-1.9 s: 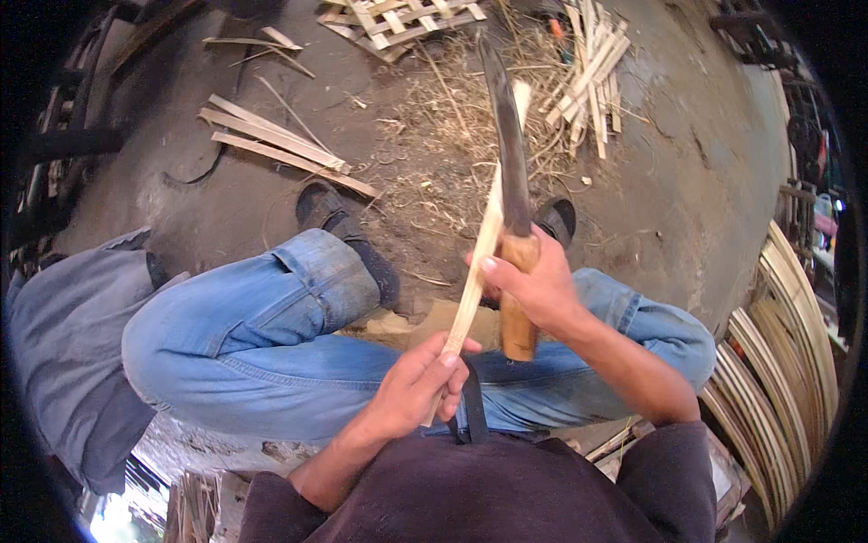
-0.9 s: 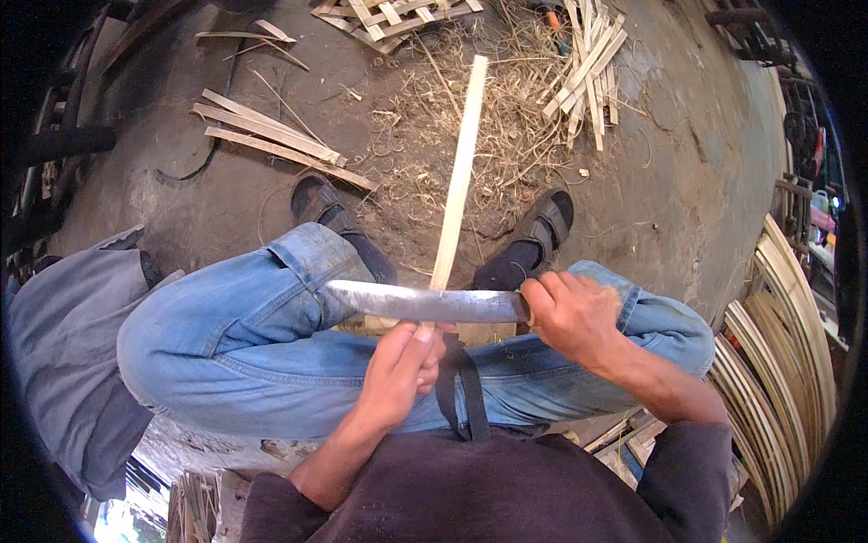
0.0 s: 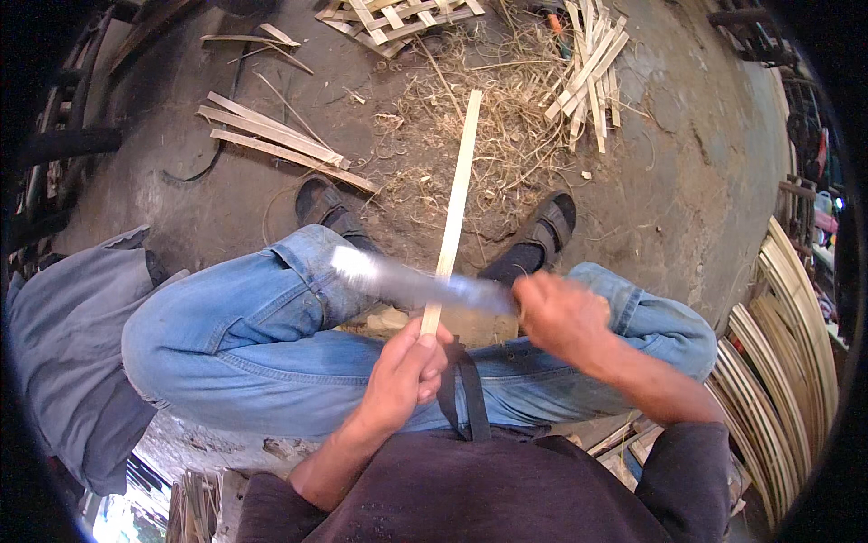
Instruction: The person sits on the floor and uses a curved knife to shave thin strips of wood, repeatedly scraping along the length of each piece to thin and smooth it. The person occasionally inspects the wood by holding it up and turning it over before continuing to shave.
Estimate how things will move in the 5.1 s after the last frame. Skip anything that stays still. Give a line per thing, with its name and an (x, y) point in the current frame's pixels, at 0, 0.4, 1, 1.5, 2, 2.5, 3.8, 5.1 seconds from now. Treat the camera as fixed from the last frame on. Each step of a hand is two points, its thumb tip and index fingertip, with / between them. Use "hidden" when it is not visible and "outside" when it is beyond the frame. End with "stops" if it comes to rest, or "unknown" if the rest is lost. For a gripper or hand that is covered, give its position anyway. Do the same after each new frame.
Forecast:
curved knife with wooden handle: (468, 293) (469, 298) (527, 178) (462, 327) (484, 250) (476, 271) (464, 297) (530, 174)
long pale bamboo strip: (453, 233) (457, 237) (481, 237) (453, 238) (449, 252) (449, 254) (446, 268) (443, 278)
left hand: (430, 334)/(447, 338) (428, 348)/(441, 355) (447, 364)/(464, 362) (439, 348)/(456, 357) (429, 354)/(458, 349) (427, 360)/(448, 364) (409, 372)/(421, 349) (401, 392)/(415, 405)
right hand: (527, 303)/(529, 293) (534, 303)/(537, 291) (481, 239)/(493, 224) (527, 336)/(525, 317) (531, 284)/(539, 270) (531, 321)/(532, 299) (539, 275)/(538, 270) (573, 223)/(576, 217)

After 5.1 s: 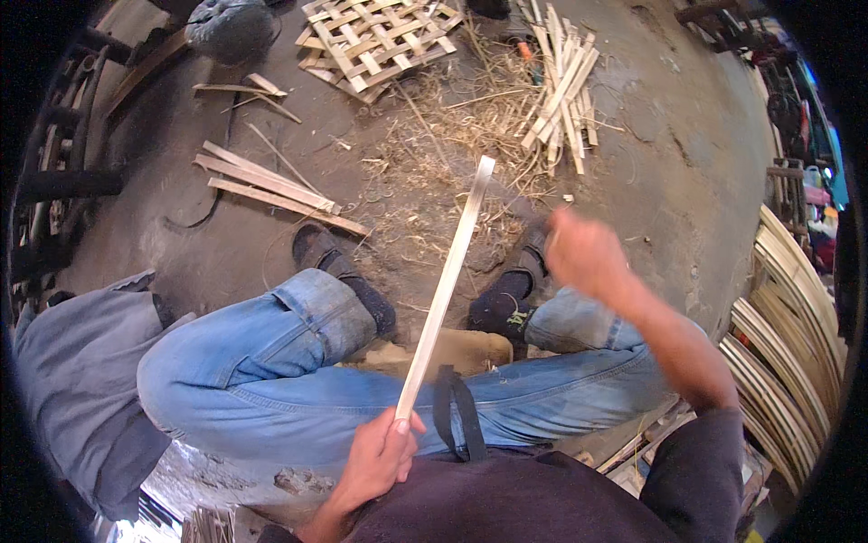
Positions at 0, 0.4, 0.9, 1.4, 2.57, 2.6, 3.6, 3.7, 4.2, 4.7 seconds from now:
curved knife with wooden handle: (513, 206) (458, 324) (522, 167) (532, 149) (508, 224) (533, 197) (519, 163) (495, 193) (488, 217) (449, 286)
long pale bamboo strip: (437, 312) (430, 283) (431, 293) (457, 283) (436, 309) (436, 312) (433, 281) (423, 273) (434, 288) (428, 318)
left hand: (404, 419)/(419, 431) (400, 389)/(422, 397) (393, 401)/(410, 409) (415, 396)/(430, 397) (392, 424)/(408, 440) (391, 426)/(408, 441) (404, 403)/(403, 371) (399, 403)/(401, 374) (396, 417)/(417, 404) (393, 423)/(403, 404)
right hand: (556, 249)/(559, 242) (515, 318)/(515, 307) (550, 234)/(556, 225) (495, 208)/(505, 193) (564, 251)/(570, 243) (569, 239)/(575, 233) (556, 226)/(560, 221) (540, 256)/(544, 248) (536, 268)/(537, 257) (529, 290)/(527, 282)

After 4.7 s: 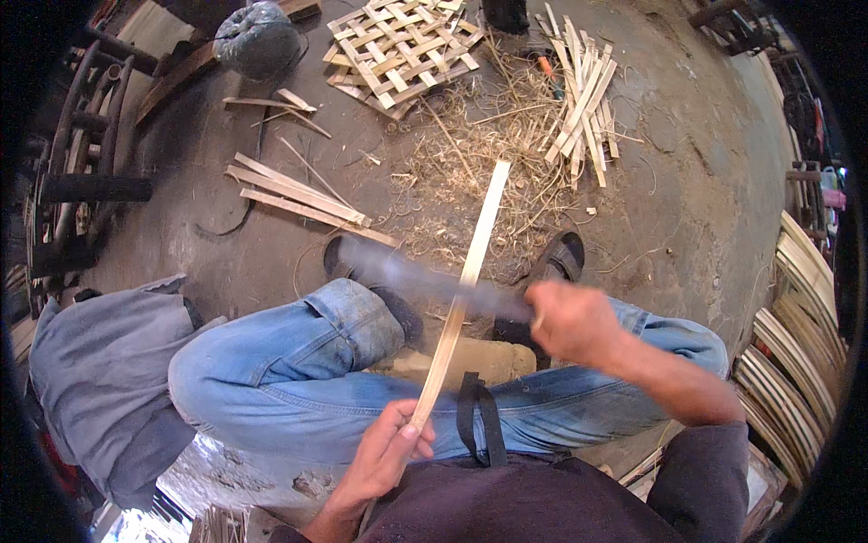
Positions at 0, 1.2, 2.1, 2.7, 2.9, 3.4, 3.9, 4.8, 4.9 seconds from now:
curved knife with wooden handle: (472, 296) (578, 168) (452, 401) (541, 200) (509, 206) (485, 281) (489, 290) (523, 192) (542, 169)
long pale bamboo strip: (452, 326) (454, 306) (432, 317) (465, 342) (449, 348) (440, 350) (437, 353) (453, 354) (465, 314)
left hand: (413, 425)/(424, 408) (409, 419)/(424, 436) (417, 407)/(427, 426) (431, 433)/(439, 436) (434, 378)/(455, 385) (429, 378)/(443, 396) (427, 384)/(439, 408) (446, 396)/(459, 396) (436, 411)/(441, 393)
right hand: (549, 300)/(547, 293) (578, 227)/(584, 217) (517, 376)/(518, 362) (497, 250)/(504, 236) (469, 277)/(479, 257) (558, 274)/(563, 269) (539, 319)/(542, 310) (488, 252)/(496, 234) (494, 222)/(503, 207)

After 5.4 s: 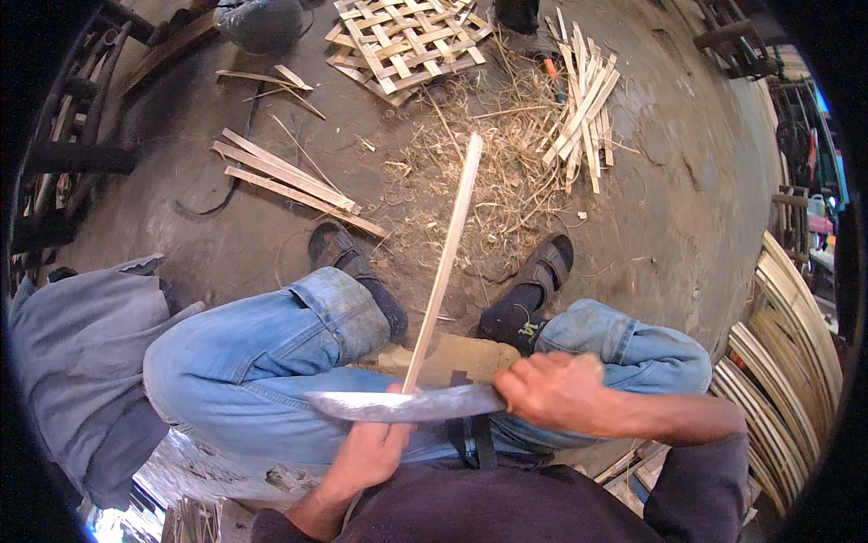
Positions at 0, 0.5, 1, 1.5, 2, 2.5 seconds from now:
curved knife with wooden handle: (454, 402) (599, 165) (464, 316) (490, 268) (496, 258) (551, 230)
long pale bamboo strip: (437, 299) (454, 318) (417, 326) (420, 334) (421, 328) (452, 342)
left hand: (404, 408)/(410, 415) (404, 423)/(417, 424) (383, 398)/(398, 427) (373, 426)/(390, 453) (395, 419)/(394, 427) (406, 420)/(426, 437)
right hand: (520, 379)/(521, 368) (582, 219)/(587, 208) (527, 331)/(529, 322) (546, 283)/(556, 270) (534, 319)/(537, 310) (523, 265)/(530, 253)

